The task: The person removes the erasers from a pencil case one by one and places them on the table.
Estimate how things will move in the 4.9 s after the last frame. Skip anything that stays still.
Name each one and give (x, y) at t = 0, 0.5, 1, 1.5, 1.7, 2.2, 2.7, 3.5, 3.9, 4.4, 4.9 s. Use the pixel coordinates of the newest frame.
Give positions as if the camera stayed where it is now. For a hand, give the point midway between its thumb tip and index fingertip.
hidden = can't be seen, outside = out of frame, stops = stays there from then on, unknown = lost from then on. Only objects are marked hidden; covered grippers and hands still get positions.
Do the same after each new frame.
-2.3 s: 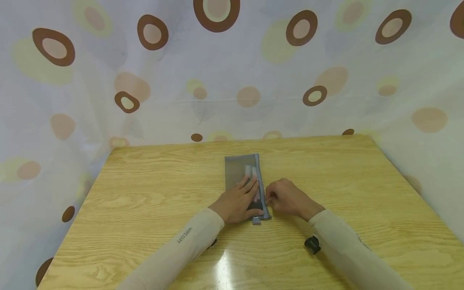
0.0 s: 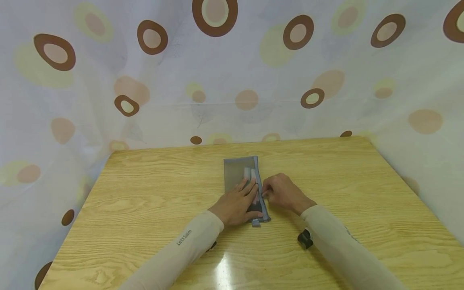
right hand: (269, 191) (268, 190) (269, 188) (266, 189) (267, 190) (269, 189) (269, 185) (269, 178) (268, 175) stops

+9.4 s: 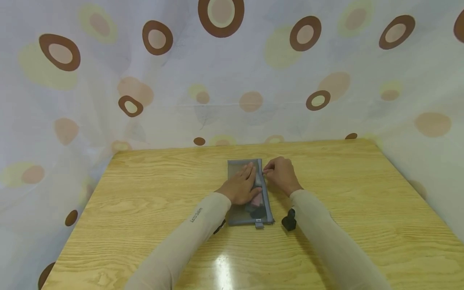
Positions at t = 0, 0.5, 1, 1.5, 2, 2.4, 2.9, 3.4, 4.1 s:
right hand: (269, 170) (269, 168) (269, 166) (268, 164) (267, 161) (267, 159) stops

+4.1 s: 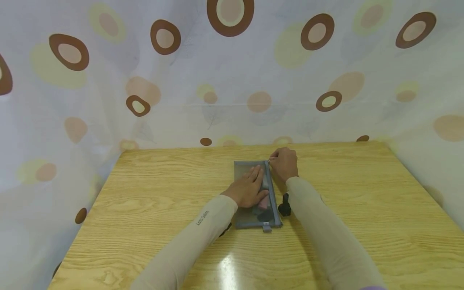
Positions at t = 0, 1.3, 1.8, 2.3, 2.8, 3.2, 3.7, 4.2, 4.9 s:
right hand: (275, 158) (275, 154) (274, 153) (274, 154) (276, 155) (278, 154) (279, 152) (284, 150) (286, 158)

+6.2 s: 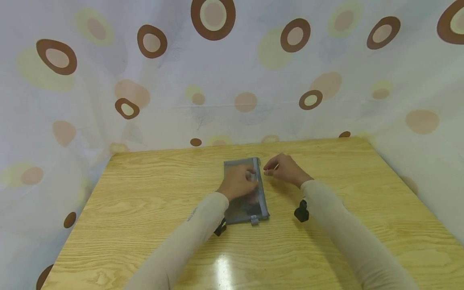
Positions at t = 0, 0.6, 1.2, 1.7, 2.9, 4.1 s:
left hand: (261, 176) (259, 178) (256, 176) (250, 178) (243, 179) (235, 185)
right hand: (269, 170) (265, 183) stops

